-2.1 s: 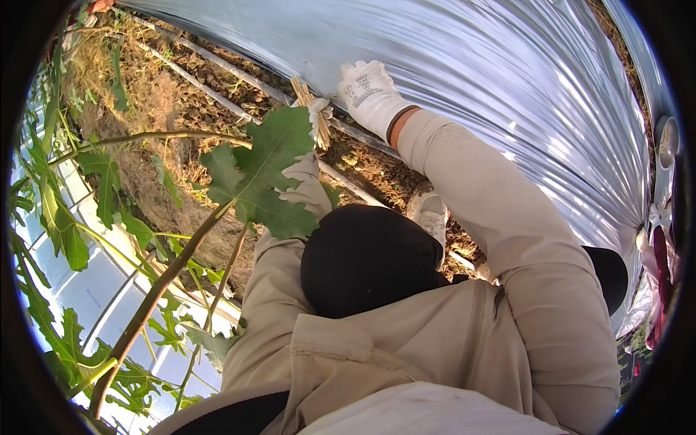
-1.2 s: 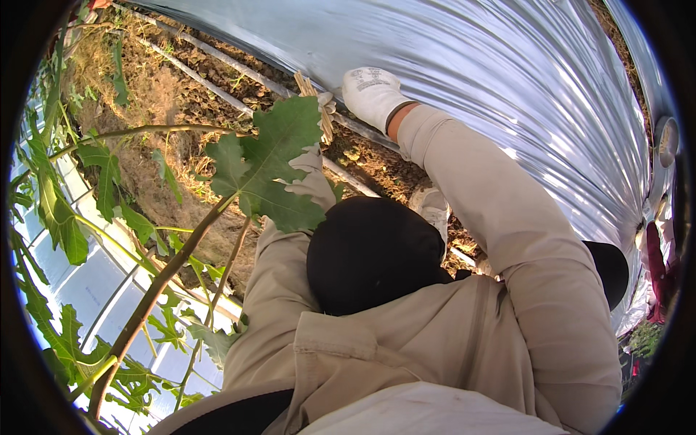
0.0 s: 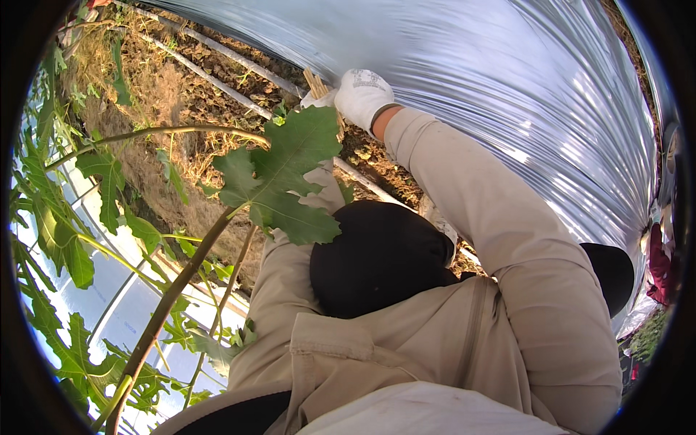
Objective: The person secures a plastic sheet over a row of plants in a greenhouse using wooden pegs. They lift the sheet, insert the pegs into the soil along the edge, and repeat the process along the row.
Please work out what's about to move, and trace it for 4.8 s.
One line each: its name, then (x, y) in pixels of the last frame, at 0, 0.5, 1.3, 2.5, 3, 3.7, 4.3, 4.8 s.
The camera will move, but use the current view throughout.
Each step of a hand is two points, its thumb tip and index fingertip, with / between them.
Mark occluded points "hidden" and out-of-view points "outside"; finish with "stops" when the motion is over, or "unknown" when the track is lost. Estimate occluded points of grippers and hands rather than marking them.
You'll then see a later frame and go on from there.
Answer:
bundle of wooden pegs: (322, 96) (322, 91) (310, 99) (529, 283) (486, 405) hidden outside outside
silver plastic sheet: (484, 89) (469, 88) (603, 120) stops
left hand: (327, 89)/(324, 85) (334, 88)/(329, 83) (324, 84)/(325, 84) (549, 289)/(544, 281) outside/(513, 420) unknown
right hand: (346, 94)/(348, 94) (337, 91)/(341, 91) (623, 210)/(612, 195) (558, 299)/(550, 282) (557, 370)/(556, 355) unknown

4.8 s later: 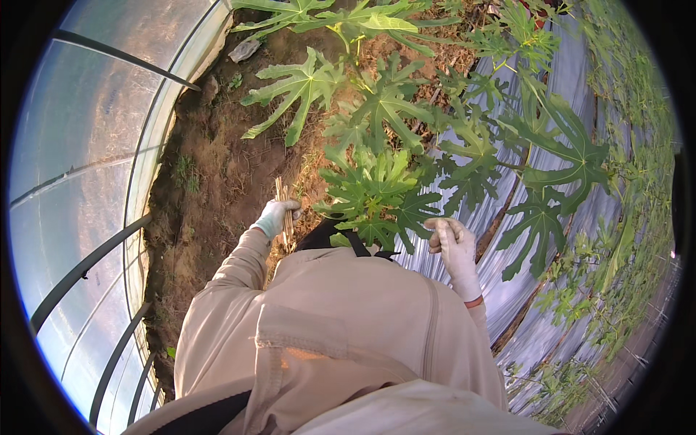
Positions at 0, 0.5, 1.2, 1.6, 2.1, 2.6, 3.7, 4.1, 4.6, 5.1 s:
bundle of wooden pegs: (285, 213) (260, 252) (258, 249) (238, 136) (215, 68) (202, 76) outside outside outside outside
left hand: (296, 204)/(297, 206) (267, 242)/(269, 244) (264, 236)/(266, 237) (245, 123)/(247, 124) (225, 59)/(225, 60) (212, 75)/(211, 76) outside outside outside outside
right hand: (436, 223)/(426, 226) (328, 107)/(334, 94) (449, 74)/(451, 69) (453, 77)/(455, 71) (462, 68)/(474, 67) (464, 70)/(474, 75) (472, 14)/(479, 27) (439, 16)/(445, 27) (372, 22)/(378, 37) (407, 13)/(413, 23)

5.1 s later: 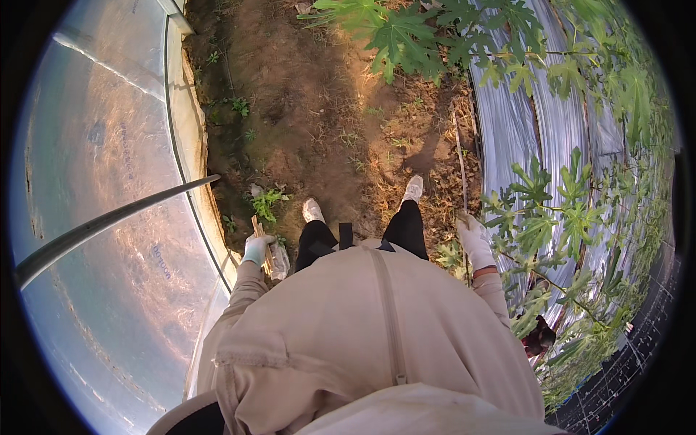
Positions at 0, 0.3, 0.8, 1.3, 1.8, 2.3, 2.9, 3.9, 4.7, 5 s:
bundle of wooden pegs: (262, 243) (226, 242) (231, 213) (234, 177) (215, 114) outside outside outside hidden hidden
left hand: (271, 238)/(270, 237) (236, 238)/(236, 239) (237, 203)/(238, 203) (242, 167)/(240, 168) (224, 107)/(224, 107) outside outside outside unknown
right hand: (457, 223)/(459, 215) (417, 225)/(421, 221) (413, 241)/(420, 240) (418, 128)/(421, 125) (292, 34)/(294, 37) outside outside outside outside outside

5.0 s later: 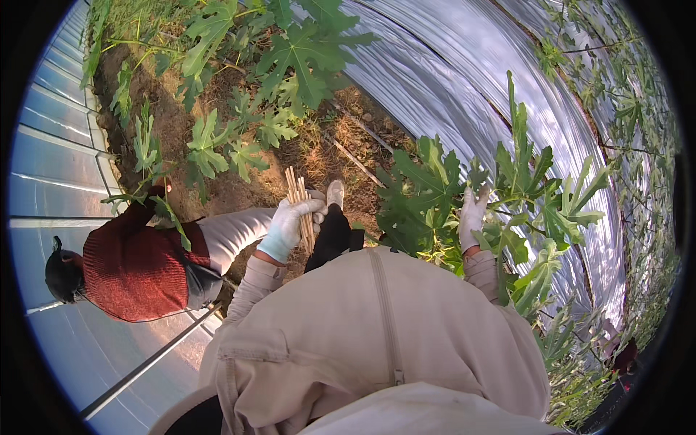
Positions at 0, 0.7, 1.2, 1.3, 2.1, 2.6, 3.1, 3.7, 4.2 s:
bundle of wooden pegs: (301, 209) (373, 107) (410, 81) (413, 77) (369, 94) (353, 105) (343, 74) (336, 80) (313, 93)
silver plastic sheet: (430, 92) (430, 92) (430, 92) (430, 92) (430, 92) (430, 92) (399, 89) (386, 88) (383, 98)
left hand: (318, 202)/(321, 196) (388, 115)/(391, 115) (423, 89)/(424, 90) (424, 84)/(426, 86) (378, 98)/(376, 100) (353, 112)/(353, 113) (341, 77)/(339, 75) (335, 84)/(334, 81) (315, 97)/(313, 96)
right hand: (468, 189)/(487, 185) (423, 268)/(442, 273) (415, 252)/(420, 258) (408, 247)/(412, 255) (399, 156)/(401, 162) (397, 131)/(402, 131) (387, 122)/(389, 117) (381, 125)/(382, 123) (375, 135)/(374, 130)

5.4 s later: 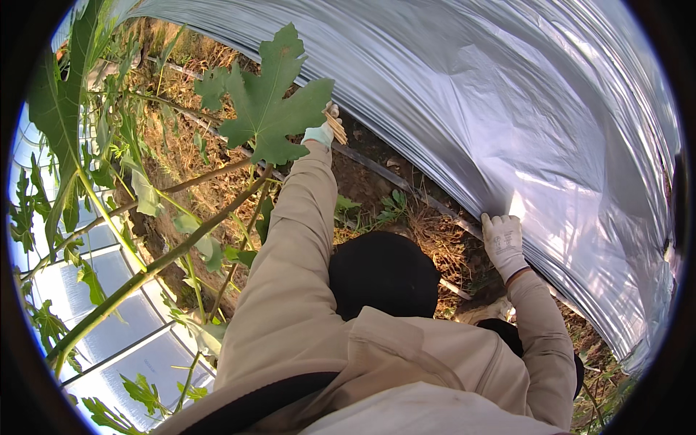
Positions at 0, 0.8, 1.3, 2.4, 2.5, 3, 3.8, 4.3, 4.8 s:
bundle of wooden pegs: (335, 126) (317, 159) hidden (312, 134) (313, 138) (302, 146) (326, 135) (324, 147) (331, 162)
silver plastic sheet: (489, 120) (466, 117) (466, 115) (470, 122) (470, 123) (464, 133) (463, 130) (451, 125) (445, 114)
left hand: (325, 103)/(328, 106) (312, 136)/(309, 136) (309, 134)/(305, 133) (297, 108)/(297, 111) (296, 109)/(297, 113) (297, 122)/(297, 125) (340, 133)/(336, 131) (341, 140)/(334, 138) (343, 144)/(336, 139)
right hand: (490, 228)/(487, 217) (464, 222)/(462, 197) (433, 209)/(420, 187) (432, 211)/(422, 191) (432, 211)/(422, 191) (400, 197)/(391, 172) (402, 197)/(392, 175) (405, 197)/(394, 176) (353, 179)/(356, 176)

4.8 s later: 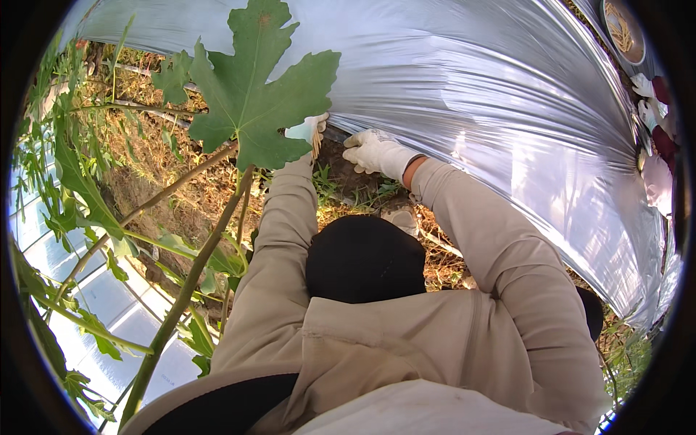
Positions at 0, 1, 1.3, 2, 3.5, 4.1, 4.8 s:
bundle of wooden pegs: (316, 137) (320, 138) (320, 138) (321, 137) (322, 143) (322, 143) (323, 154)
silver plastic sheet: (457, 82) (461, 77) (463, 72) (462, 72) (465, 77) (463, 77) (471, 85)
single wooden peg: hidden (349, 131) (361, 128) (345, 120) (339, 117) (343, 118) (336, 113)
right hand: (345, 154)/(347, 149) (367, 145)/(368, 149) (376, 137)/(383, 138) (364, 121)/(365, 120) (362, 115)/(362, 112) (365, 127)/(362, 121) (356, 112)/(352, 107)

